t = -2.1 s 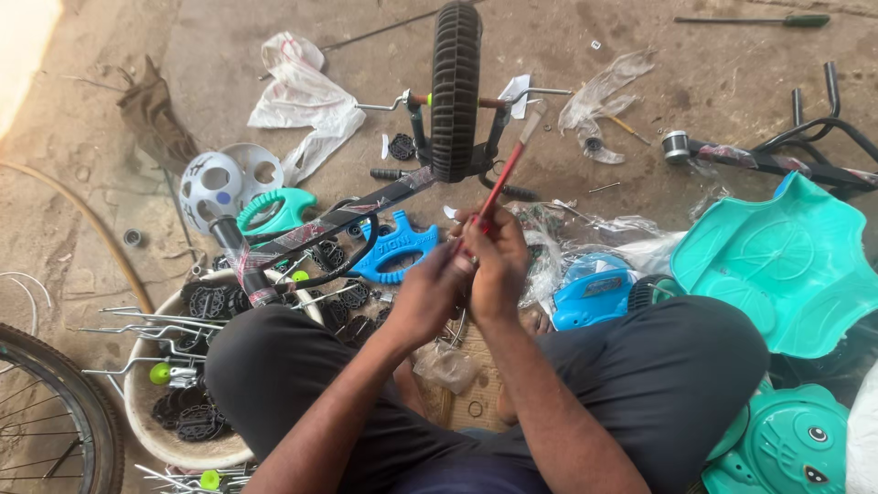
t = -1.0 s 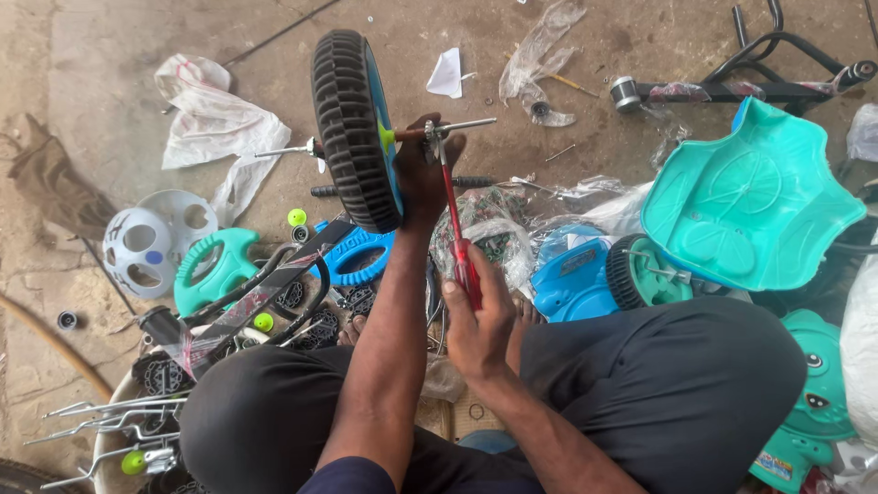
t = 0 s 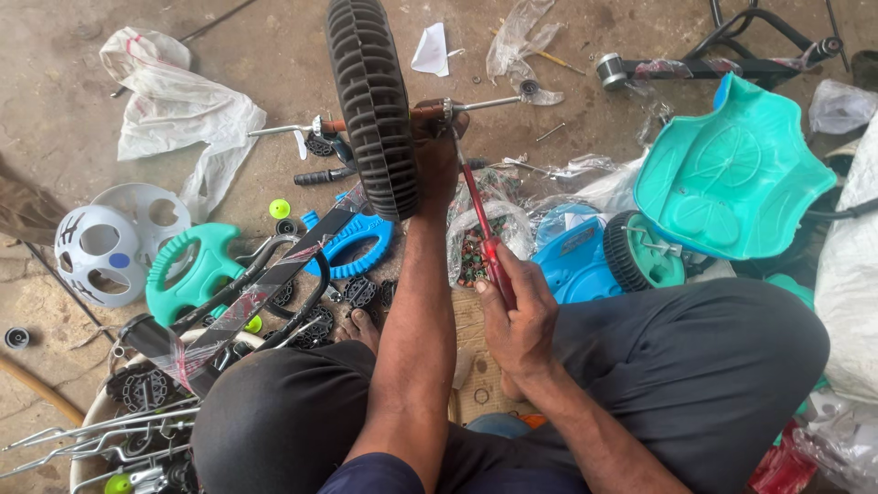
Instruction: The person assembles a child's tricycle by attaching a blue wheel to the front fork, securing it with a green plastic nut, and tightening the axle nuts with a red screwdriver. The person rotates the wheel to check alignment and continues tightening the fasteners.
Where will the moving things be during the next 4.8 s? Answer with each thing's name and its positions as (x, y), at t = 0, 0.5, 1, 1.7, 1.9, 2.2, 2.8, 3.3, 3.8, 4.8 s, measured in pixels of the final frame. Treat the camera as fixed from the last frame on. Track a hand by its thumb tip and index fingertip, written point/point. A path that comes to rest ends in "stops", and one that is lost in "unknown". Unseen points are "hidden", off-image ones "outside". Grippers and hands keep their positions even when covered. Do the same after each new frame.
red screwdriver: (486, 233) (484, 224) (485, 224) (487, 231) (480, 222) (478, 216) (473, 220) (472, 224) (467, 220) (466, 210)
black tricycle frame with blue wheel: (390, 189) (393, 189) (396, 187) (401, 183) (406, 175) (403, 176) (393, 178) (394, 183) (393, 186) (388, 170)
left hand: (463, 116)/(446, 111) (465, 117)/(448, 110) (467, 116)/(456, 110) (466, 116)/(453, 110) (464, 117)/(450, 101) (459, 118)/(451, 100) (455, 115)/(447, 101) (451, 121)/(446, 106) (457, 118)/(442, 104) (448, 104)/(435, 93)
right hand: (484, 283)/(500, 246) (494, 278)/(497, 246) (494, 274)/(491, 245) (514, 257)/(491, 248) (495, 256)/(481, 253) (495, 244)/(467, 239) (491, 244)/(470, 235) (483, 254)/(475, 245) (473, 254)/(481, 229) (482, 241)/(477, 229)

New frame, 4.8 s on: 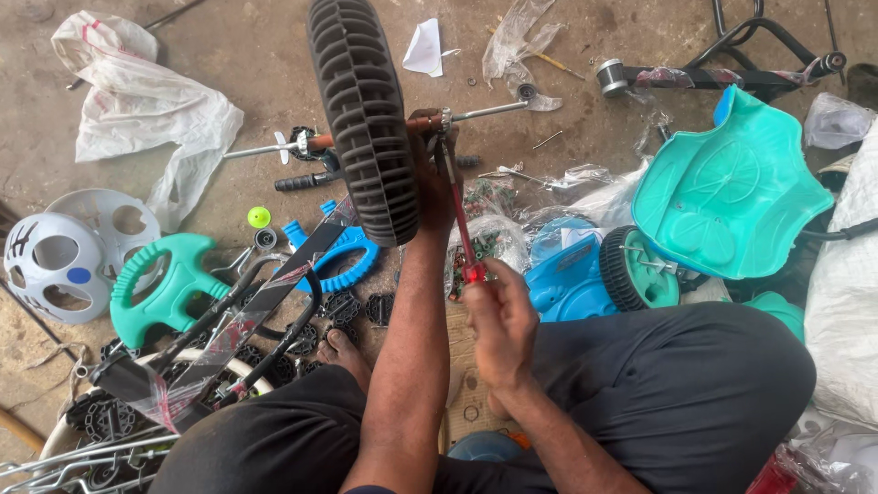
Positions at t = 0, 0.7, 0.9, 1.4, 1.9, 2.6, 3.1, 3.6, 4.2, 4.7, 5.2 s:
red screwdriver: (468, 250) (457, 249) (429, 262) (443, 250) (436, 242) (435, 242) (434, 245) (421, 251) (412, 243) (402, 237) (429, 233)
black tricycle frame with blue wheel: (386, 213) (394, 210) (394, 210) (372, 198) (373, 203) (370, 201) (371, 203) (368, 209) (375, 201) stops
left hand: (451, 136)/(437, 125) (421, 285)/(456, 290) (438, 279)/(448, 287) (446, 289)/(449, 278) (443, 279)/(450, 275) (433, 274)/(450, 277) (416, 269)/(458, 266) (412, 267)/(427, 265) (420, 266)/(421, 268) (420, 266)/(421, 266) (446, 254)/(434, 254)
right hand: (485, 287)/(479, 269) (460, 242)/(449, 229) (482, 172)/(471, 175) (436, 135)/(433, 104) (422, 143)/(412, 146) (420, 143)/(408, 141) (422, 101)/(401, 92) (400, 99)/(394, 107) (410, 91)/(401, 101) stops

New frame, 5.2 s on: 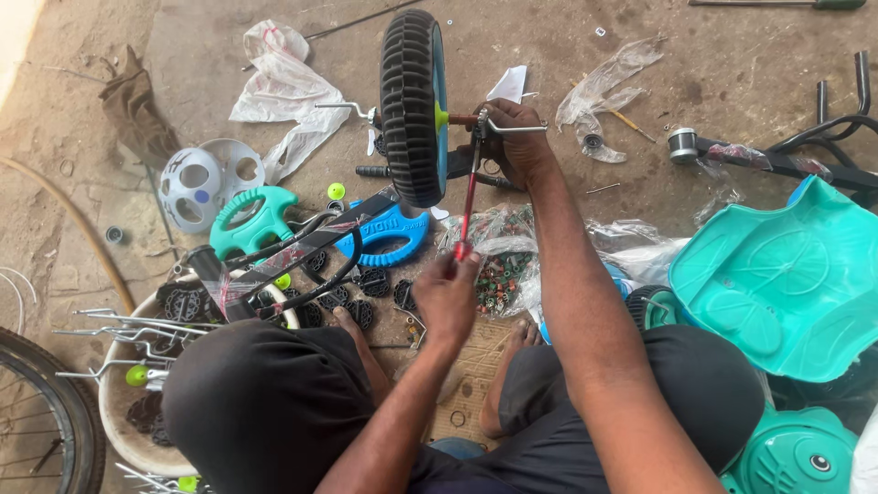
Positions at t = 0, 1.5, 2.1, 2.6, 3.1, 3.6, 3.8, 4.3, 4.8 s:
dark metal pliers: hidden hidden hidden hidden hidden (518, 231) (543, 157) (511, 135) (513, 139)
left hand: (471, 251)/(466, 252) (478, 255)/(492, 264) (485, 254)/(497, 269) (454, 254)/(476, 255) (458, 261)/(477, 268) (462, 260)/(475, 270) (465, 258)/(478, 269) (468, 259)/(486, 262) (473, 254)/(487, 272)
right hand: (484, 107)/(479, 118) (482, 107)/(476, 115) (481, 107)/(475, 115) (504, 127)/(497, 123) (416, 325)/(416, 324) (519, 264)/(500, 249) (553, 187)/(541, 172) (528, 165)/(505, 135) (511, 165)/(505, 137)

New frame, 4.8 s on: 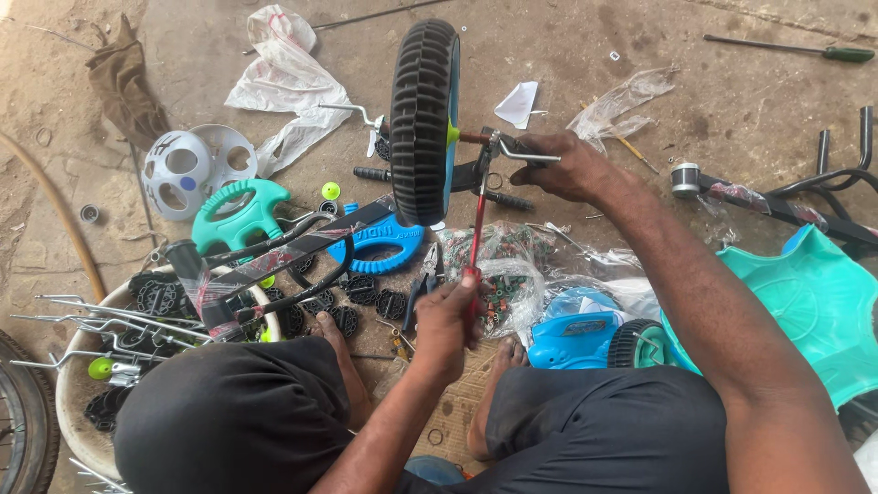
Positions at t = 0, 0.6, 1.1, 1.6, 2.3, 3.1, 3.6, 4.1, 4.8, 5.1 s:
red screwdriver: (475, 258) (456, 241) (471, 249) (492, 262) (489, 260) (495, 252) (476, 246) (485, 250) (487, 267) (472, 283)
black tricycle frame with blue wheel: (420, 199) (423, 190) (423, 199) (420, 204) (420, 203) (423, 200) (425, 200) (415, 195) (415, 210) (419, 225)
dark metal pliers: (521, 151) (528, 137) (527, 142) (524, 144) (524, 140) (530, 137) (531, 142) (532, 134) (531, 146) (529, 163)
left hand: (471, 274)/(485, 291) (459, 262)/(451, 265) (477, 275)/(488, 282) (480, 284)/(511, 287) (467, 271)/(505, 285) (480, 279)/(505, 282) (473, 269)/(470, 267) (462, 277)/(485, 277) (468, 295)/(494, 292) (479, 311)/(475, 300)
right hand: (518, 179)/(513, 148) (521, 180)/(515, 138) (522, 181)/(515, 141) (522, 179)/(518, 144) (523, 179)/(520, 142) (526, 174)/(526, 142) (528, 172)/(532, 143) (523, 169)/(528, 143) (533, 189)/(538, 161) (527, 198)/(533, 176)

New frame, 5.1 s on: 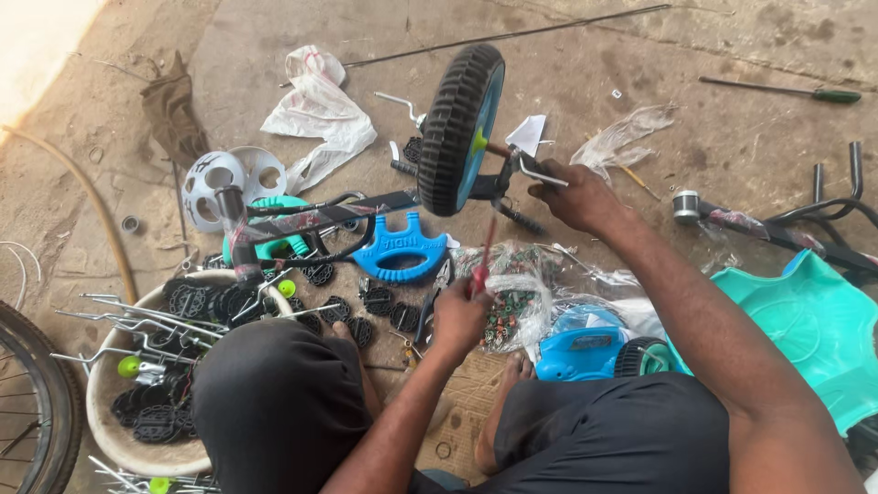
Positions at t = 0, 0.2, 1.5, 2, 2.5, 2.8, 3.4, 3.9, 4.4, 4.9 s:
red screwdriver: (481, 270) (489, 302) (454, 296) stops
black tricycle frame with blue wheel: (444, 188) (453, 174) (466, 157) (476, 159) (472, 159) (471, 156) (473, 157) (483, 153) (473, 154) (472, 167)
dark metal pliers: (538, 172) (542, 157) (494, 238) stops
left hand: (487, 291)/(483, 284) (484, 317)/(473, 313) (421, 191)/(410, 165) (435, 194)/(414, 165) (435, 198)/(416, 163) (437, 199)/(416, 163) (436, 193)/(416, 163) (438, 100)/(441, 98) (427, 86)/(454, 84) (451, 86)/(460, 111)
right hand: (535, 191)/(542, 174) (538, 183)/(542, 176) (562, 126)/(561, 111) (556, 152)/(554, 142) (560, 136)/(562, 134) (559, 115)/(564, 110) (554, 131)/(560, 132) (538, 133)/(547, 110) (519, 117)/(517, 123) (591, 83)/(587, 89)

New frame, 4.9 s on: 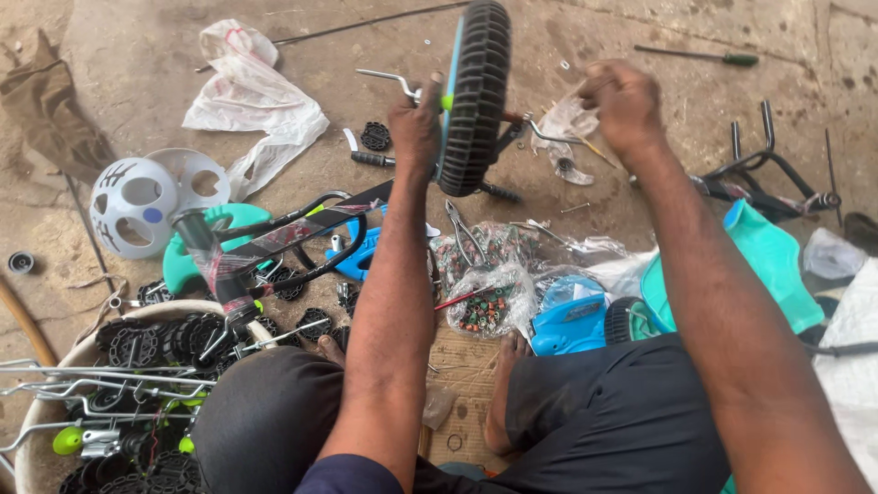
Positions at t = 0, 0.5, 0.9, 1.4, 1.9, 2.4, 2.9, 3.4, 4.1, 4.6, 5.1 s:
red screwdriver: (453, 302) (453, 302) (453, 302) (453, 302) (453, 302) (436, 337) (453, 344) stops
black tricycle frame with blue wheel: (461, 167) (446, 185) (448, 191) (443, 183) (452, 201) (452, 192) (457, 188) (456, 192) (460, 192) (468, 192) (474, 195)
pliers with black and blue handles: (425, 285) (425, 285) (425, 285) (425, 285) (425, 285) (432, 306) (545, 263) (558, 211) (580, 226) (544, 190) (537, 258)
left hand: (432, 79)/(441, 106) (423, 91)/(433, 106) (424, 97)/(432, 108) (425, 88)/(431, 102) (429, 104)/(438, 109) (436, 95)/(442, 110) (442, 95)/(455, 110) (447, 102)/(457, 115) (441, 97)/(446, 117) (451, 109)/(460, 121) (460, 119)/(460, 115)
right hand: (590, 74)/(582, 80) (555, 113)/(532, 117) (534, 89)/(507, 99) (544, 138)/(529, 152) (418, 279)/(434, 269) (421, 312)/(420, 309) (537, 254)/(538, 243) (527, 230)/(567, 195) (554, 223)/(589, 199) (501, 226)/(544, 182) (527, 248)/(543, 246)

